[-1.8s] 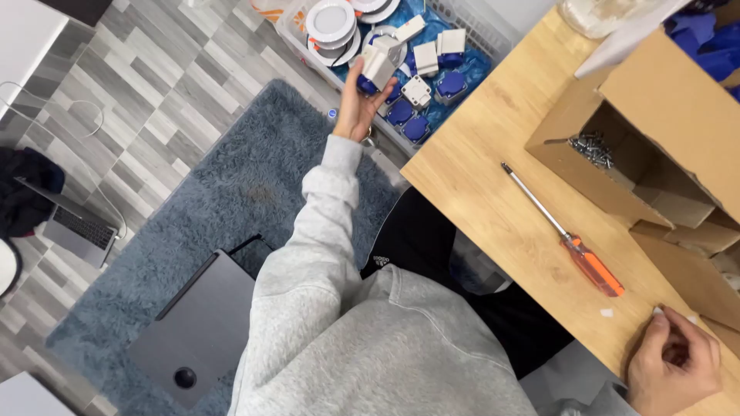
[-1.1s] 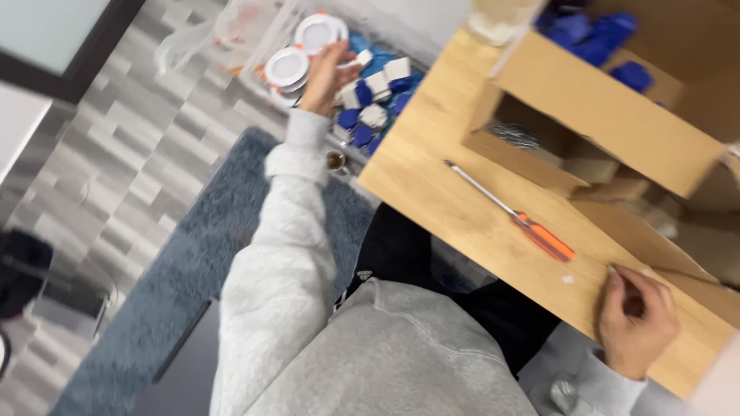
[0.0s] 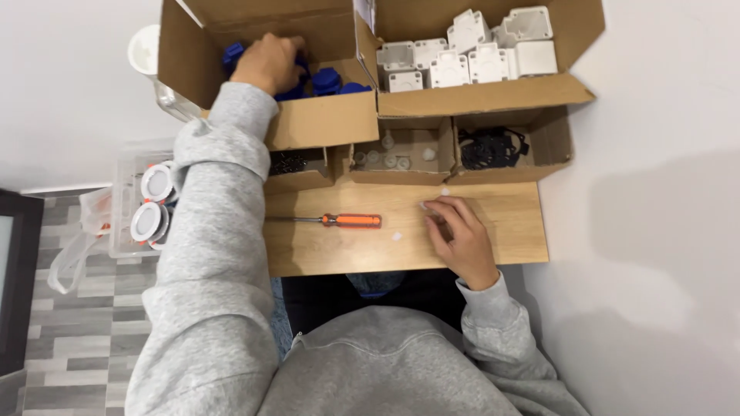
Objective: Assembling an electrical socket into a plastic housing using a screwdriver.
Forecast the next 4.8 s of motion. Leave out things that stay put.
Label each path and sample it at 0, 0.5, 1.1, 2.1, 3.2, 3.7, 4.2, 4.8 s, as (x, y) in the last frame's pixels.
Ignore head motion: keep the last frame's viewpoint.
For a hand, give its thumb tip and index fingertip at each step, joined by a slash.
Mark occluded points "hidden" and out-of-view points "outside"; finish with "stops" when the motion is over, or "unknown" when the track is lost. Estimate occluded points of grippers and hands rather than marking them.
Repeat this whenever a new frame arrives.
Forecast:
blue socket with black terminal back: hidden (298, 65) (372, 241) (381, 249) (374, 243) (374, 243) (376, 245) (379, 247)
black rubber gasket: hidden hidden hidden (531, 163) (378, 249) stops
left hand: (297, 74)/(299, 51) (292, 77)/(294, 55) (370, 259)/(368, 257) (388, 268)/(380, 266) (360, 253)/(369, 257) stops
right hand: (428, 217)/(424, 204) (436, 212)/(438, 202) (482, 146)/(516, 134) (519, 169)/(541, 154) (399, 255)/(398, 250) (391, 249)/(389, 250) stops

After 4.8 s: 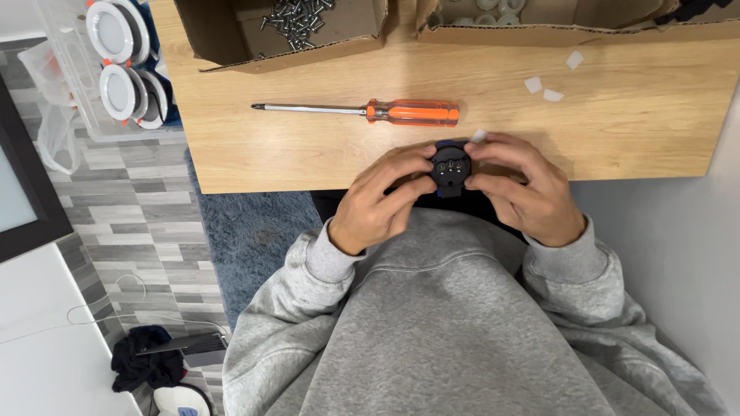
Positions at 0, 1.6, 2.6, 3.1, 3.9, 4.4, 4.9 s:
blue socket with black terminal back: (451, 166) (448, 183) stops
black rubber gasket: (451, 172) (448, 189) stops
white plastic housing: hidden hidden outside (367, 180) (397, 189) (395, 212) (398, 190)
translucent white cable grommet: hidden hidden hidden hidden hidden (419, 173) (394, 200)
right hand: (472, 171)/(466, 177) (493, 160)/(494, 136) (485, 161)/(492, 139) (540, 36)/outside unknown

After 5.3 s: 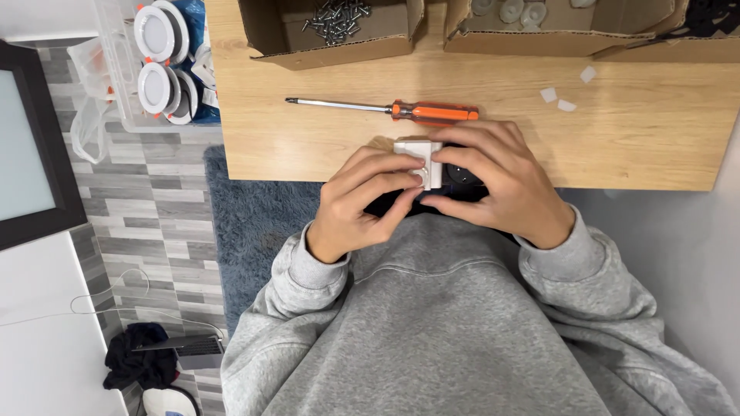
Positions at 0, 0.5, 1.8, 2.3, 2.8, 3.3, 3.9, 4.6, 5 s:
blue socket with black terminal back: (462, 173) (462, 173) (462, 173) (462, 173) (462, 173) (462, 173) (503, 167) (450, 205) (445, 172)
black rubber gasket: (464, 178) (464, 178) (464, 178) (464, 178) (464, 178) (464, 178) (501, 171) hidden hidden
white plastic housing: (420, 164) (418, 163) (424, 162) (418, 163) (429, 163) (420, 165) (431, 155) (453, 150) (453, 150)
left hand: (419, 187)/(418, 183) (426, 186)/(419, 180) (430, 183)/(421, 176) (433, 194)/(418, 163) (422, 180)/(431, 175) (445, 197)/(429, 137) (425, 193)/(410, 173) (461, 242)/(448, 177) (465, 186)/(453, 153)
right hand: (423, 197)/(434, 156) (420, 187)/(434, 161) (428, 182)/(433, 160) (425, 186)/(437, 159) (423, 182)/(436, 158) (436, 200)/(459, 148) (476, 195)/(511, 134) (433, 228)/(468, 195) (447, 188)/(493, 128)

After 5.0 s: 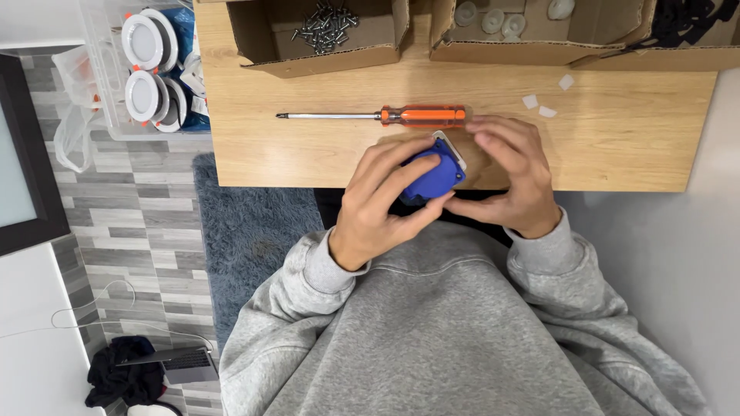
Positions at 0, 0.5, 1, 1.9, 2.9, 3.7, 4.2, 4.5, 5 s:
blue socket with black terminal back: (434, 173) (437, 164) (435, 159) (437, 175) (447, 183) (465, 171) (440, 177) stops
white plastic housing: (446, 150) (447, 147) (436, 153) (444, 183) (448, 192) (429, 167) (426, 189) (419, 179) (420, 180)
translucent white cable grommet: hidden hidden hidden hidden hidden (403, 166) (497, 81) (511, 37) (511, 37)
orange-handled screwdriver: (382, 116) (382, 116) (382, 116) (382, 116) (382, 116) (382, 116) (382, 116) (382, 116) (371, 128)
left hand: (452, 187)/(441, 155) (455, 181)/(442, 144) (451, 185)/(445, 147) (599, 41)/(585, 37) (653, 35)/(669, 30) (399, 177)/(399, 157) (470, 98)/(481, 74) (447, 117)/(455, 90) (398, 135)/(412, 114)
right hand: (436, 190)/(479, 131) (438, 180)/(458, 133) (434, 175)/(447, 130) (427, 191)/(458, 143) (428, 189)/(453, 157) (440, 190)/(478, 132) (428, 186)/(454, 137) (427, 194)/(451, 143) (431, 190)/(448, 140)

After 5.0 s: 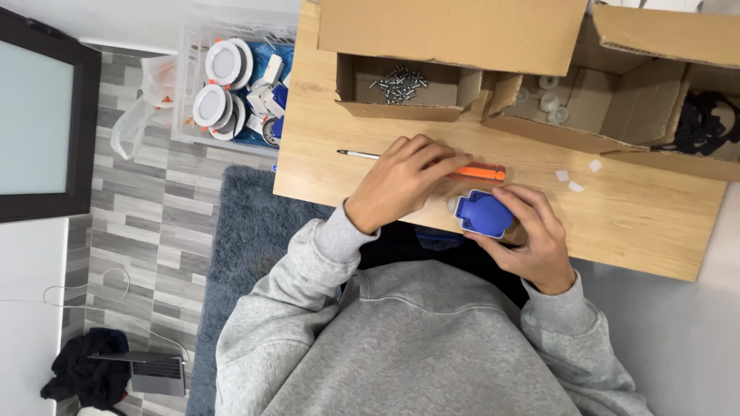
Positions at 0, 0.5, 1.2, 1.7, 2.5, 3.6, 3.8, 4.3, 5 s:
orange-handled screwdriver: (428, 164) (320, 157) (376, 78) (361, 88) (343, 205) (369, 214) (368, 214) (342, 218) (412, 240)
small metal screw: hidden hidden hidden hidden (519, 173) (537, 210) (536, 212) (522, 223) (501, 217)
left hand: (451, 175)/(468, 159) (317, 163)/(190, 142) (380, 86)/(344, 71) (363, 99)/(308, 99) (298, 226)/(208, 262) (359, 221)/(276, 215) (361, 221)/(276, 212) (326, 226)/(222, 208) (434, 274)/(375, 264)
right hand: (470, 228)/(496, 186) (470, 227)/(496, 188) (471, 229)/(494, 188) (471, 229)/(494, 189) (497, 223)/(525, 188) (524, 213)/(536, 212) (524, 214)/(537, 213) (509, 245)/(527, 217) (453, 233)/(478, 202)

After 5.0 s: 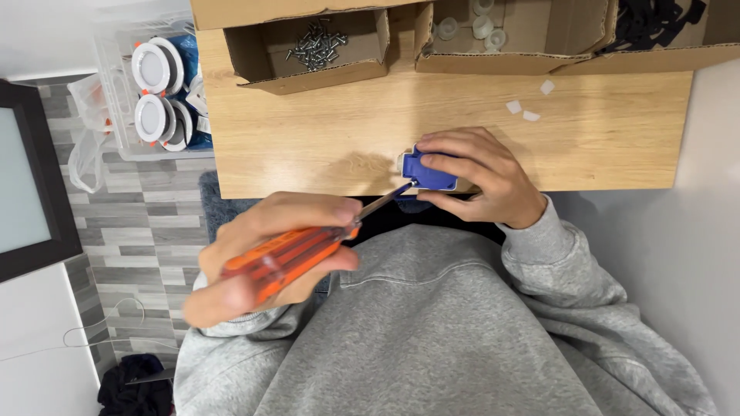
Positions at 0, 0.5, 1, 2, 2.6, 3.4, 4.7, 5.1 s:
blue socket with black terminal back: (430, 170) (434, 171) (428, 171) (439, 171) (434, 180) hidden (419, 154) (424, 154)
orange-handled screwdriver: (347, 223) (378, 204) (368, 215) (387, 209) (382, 204) (383, 205) (396, 219) (408, 224)
left hand: (364, 260)/(260, 277) (359, 222)/(350, 214) (349, 206)/(365, 213) (381, 213)/(398, 218) (399, 237)/(403, 218) (374, 223)/(397, 223) (371, 236)/(427, 235) (417, 234)/(442, 250)
right hand: (411, 198)/(424, 160) (416, 191)/(422, 162) (414, 197)/(421, 160) (419, 193)/(424, 163) (431, 203)/(433, 154) (431, 197)/(426, 153) (424, 185)/(421, 154) (433, 203)/(424, 162)

